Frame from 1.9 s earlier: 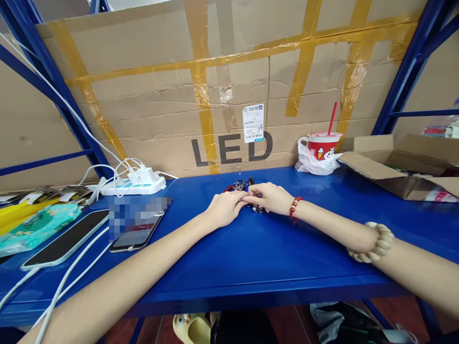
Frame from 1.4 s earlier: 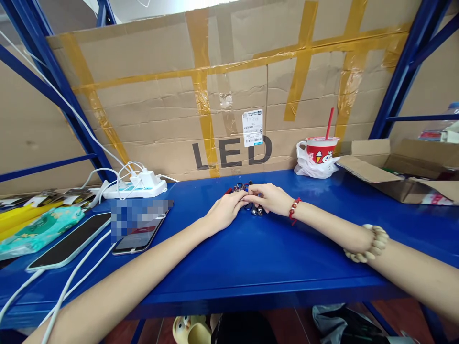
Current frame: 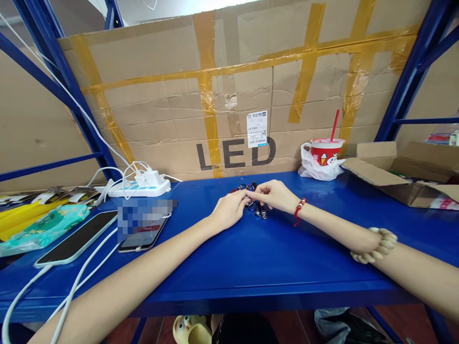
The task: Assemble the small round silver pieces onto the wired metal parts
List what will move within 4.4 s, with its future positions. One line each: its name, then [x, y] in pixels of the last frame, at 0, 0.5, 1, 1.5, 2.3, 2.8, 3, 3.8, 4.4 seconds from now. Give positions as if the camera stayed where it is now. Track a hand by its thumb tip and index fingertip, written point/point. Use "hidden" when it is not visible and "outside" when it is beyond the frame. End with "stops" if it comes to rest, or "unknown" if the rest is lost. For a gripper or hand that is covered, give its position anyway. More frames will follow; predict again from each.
right hand: [247, 195]/[257, 203] [248, 193]/[252, 193] [249, 195]/[251, 193] [249, 195]/[253, 195] [248, 193]/[257, 196] [249, 193]/[257, 197] [248, 193]/[257, 197] [248, 195]/[257, 197] [246, 196]/[258, 202]

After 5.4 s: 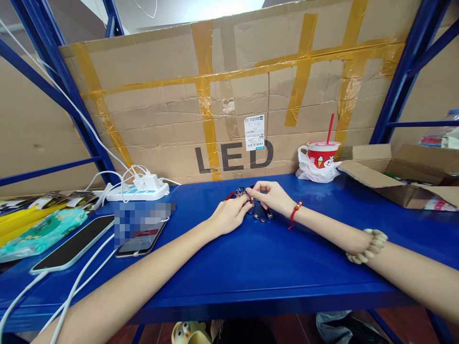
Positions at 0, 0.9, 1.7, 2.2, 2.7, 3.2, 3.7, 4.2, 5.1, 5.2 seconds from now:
left hand: [251, 205]/[251, 206] [253, 207]/[252, 209] [255, 211]/[250, 215] [255, 211]/[251, 215] [255, 211]/[254, 213] [252, 207]/[254, 209] [241, 196]/[242, 197] stops
right hand: [247, 191]/[254, 197] [247, 191]/[254, 199] [246, 195]/[256, 201] [246, 195]/[255, 201] [246, 195]/[256, 201] [246, 193]/[255, 200] [245, 201]/[254, 204] [244, 217]/[252, 212] [249, 205]/[250, 204] [249, 206]/[250, 204]

